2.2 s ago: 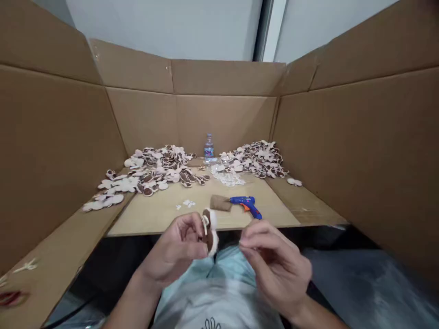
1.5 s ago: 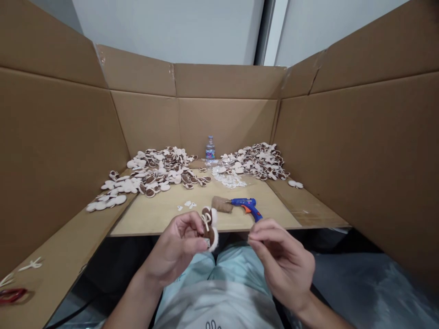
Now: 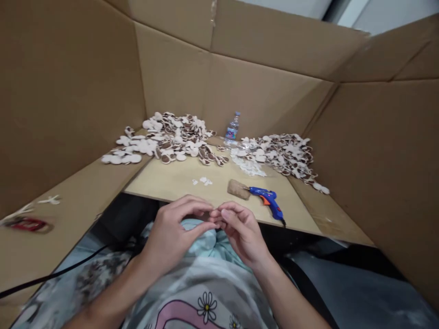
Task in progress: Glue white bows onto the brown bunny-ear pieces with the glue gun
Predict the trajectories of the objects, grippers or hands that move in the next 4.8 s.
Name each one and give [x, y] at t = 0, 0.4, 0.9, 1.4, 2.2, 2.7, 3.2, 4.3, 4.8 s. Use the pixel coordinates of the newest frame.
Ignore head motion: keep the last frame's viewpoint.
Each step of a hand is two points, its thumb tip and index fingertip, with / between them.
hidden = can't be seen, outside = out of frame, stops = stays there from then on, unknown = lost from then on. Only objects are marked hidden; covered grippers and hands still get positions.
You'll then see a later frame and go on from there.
left hand: [216, 224]/[215, 214] [170, 238]/[184, 237] [168, 250]/[177, 255] [169, 243]/[170, 253] [189, 239]/[191, 243] [138, 215]/[134, 209] [139, 221]/[139, 215] [239, 270]/[241, 255] unknown
right hand: [222, 214]/[220, 211] [192, 247]/[191, 233] [191, 269]/[193, 249] [209, 262]/[207, 243] [212, 264]/[206, 254] [260, 240]/[249, 232] [260, 234]/[247, 215] [281, 215]/[271, 251] [309, 174]/[310, 170]

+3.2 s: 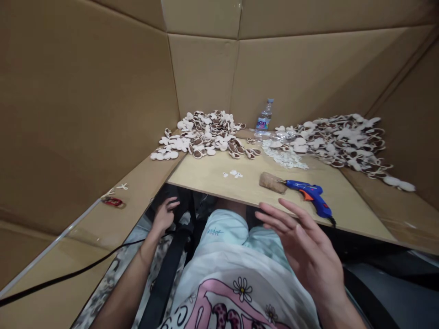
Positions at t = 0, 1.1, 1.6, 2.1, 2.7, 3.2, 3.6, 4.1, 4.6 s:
brown bunny-ear piece with white bow: [399, 184] [399, 184] [397, 179] [395, 175] [394, 178] [350, 183] [349, 179] [356, 238] [376, 255]
left hand: [178, 206]/[177, 201] [271, 251]/[273, 238] unknown
right hand: [296, 223]/[280, 202] [323, 204]/[309, 240] [370, 160]/[373, 154] [387, 179]/[394, 175] [386, 179]/[390, 174] [352, 182]/[352, 178] [343, 175]/[345, 176] [360, 229]/[334, 211] [387, 282]/[392, 243]

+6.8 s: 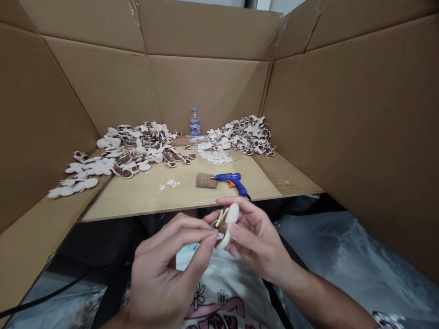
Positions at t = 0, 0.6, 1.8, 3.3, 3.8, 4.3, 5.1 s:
blue hot glue gun: [233, 179] [233, 179] [233, 179] [231, 180] [228, 170] [225, 170] [225, 174]
brown bunny-ear piece with white bow: [225, 226] [225, 225] [222, 217] hidden hidden hidden hidden
brown bunny-ear piece with white bow: hidden hidden hidden [164, 164] [163, 163] [179, 199] [185, 202]
left hand: [209, 240]/[221, 247] [213, 247]/[221, 242] [217, 234]/[219, 226] [169, 161]/[166, 157] [170, 163]/[168, 158] [190, 201]/[192, 196] [202, 201]/[189, 194]
right hand: [229, 230]/[219, 204] [228, 229]/[220, 198] [227, 237]/[213, 191] [235, 186]/[233, 185] [229, 181]/[228, 180] [219, 192]/[222, 189] [214, 203]/[225, 192]

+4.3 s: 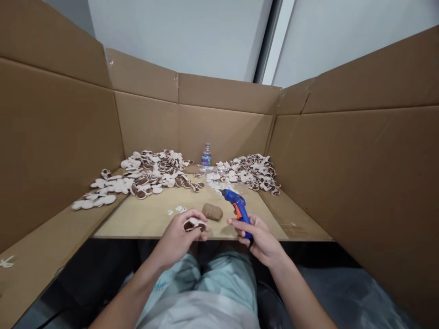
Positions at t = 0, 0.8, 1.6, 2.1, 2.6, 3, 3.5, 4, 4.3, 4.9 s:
blue hot glue gun: [237, 203] [238, 208] [243, 209] [241, 210] [245, 209] [248, 211] [247, 210] [240, 211] stops
brown bunny-ear piece with white bow: [194, 225] [201, 228] [198, 214] [196, 211] [196, 211] [195, 211] [195, 211] [179, 202] [168, 198] [165, 199]
left hand: [203, 229]/[206, 224] [216, 230]/[204, 221] [203, 217]/[191, 216] [197, 215]/[189, 215] [196, 215]/[190, 217] [197, 215]/[190, 216] [196, 215]/[190, 216] [181, 202]/[175, 202] [171, 199]/[164, 198] [168, 199]/[158, 199]
right hand: [232, 224]/[233, 221] [227, 234]/[236, 225] [235, 224]/[240, 223] [236, 228]/[239, 228] [241, 227]/[243, 228] [245, 228]/[249, 231] [248, 226]/[250, 227] [239, 217]/[243, 218] [237, 218]/[247, 217] [180, 215]/[183, 209]

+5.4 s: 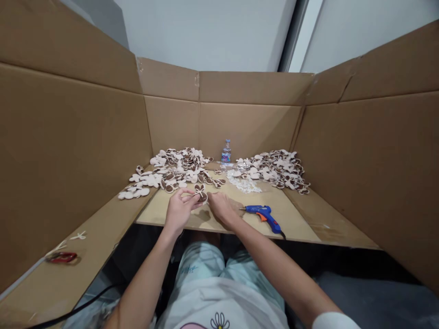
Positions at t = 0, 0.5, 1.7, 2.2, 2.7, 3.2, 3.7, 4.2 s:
brown bunny-ear piece with white bow: [200, 194] [219, 199] [242, 217] [245, 219] [244, 222] [250, 236] [255, 241] [255, 244]
small white tag: hidden [243, 214] [249, 231] [252, 233] [251, 236] [252, 242] [254, 248] [256, 256]
left hand: [202, 194]/[194, 195] [221, 203]/[221, 204] [244, 233]/[247, 225] [245, 237]/[249, 234] [247, 237]/[241, 236] [254, 253]/[240, 245] [260, 261]/[246, 247] [253, 256]/[249, 247]
right hand: [205, 201]/[206, 199] [243, 212]/[246, 207] [254, 237]/[266, 237] [255, 236]/[267, 235] [254, 248]/[266, 229] [256, 272]/[264, 236] [258, 274]/[259, 262] [263, 266]/[267, 255]

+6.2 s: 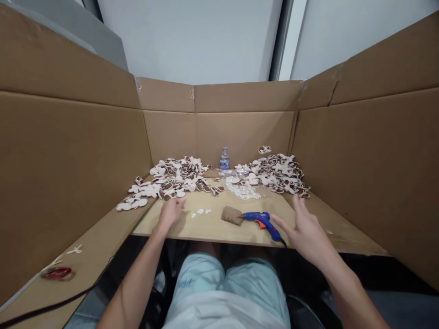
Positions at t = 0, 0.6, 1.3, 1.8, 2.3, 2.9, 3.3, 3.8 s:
blue hot glue gun: [262, 218] [262, 211] [258, 207] [261, 208] [265, 209] [268, 208] [270, 199] [260, 214]
brown bunny-ear piece with white bow: hidden [177, 198] [214, 206] [215, 208] [213, 207] [213, 207] [218, 211] [216, 210]
left hand: [188, 202]/[185, 208] [185, 196]/[182, 198] [217, 216]/[219, 211] [217, 219]/[219, 212] [218, 220]/[218, 212] stops
right hand: [273, 214]/[292, 196] [269, 221]/[266, 223] [255, 223]/[258, 217] [259, 224]/[261, 217] [264, 224]/[265, 218] [267, 224]/[269, 217] [266, 213]/[268, 217] [259, 220]/[262, 221]

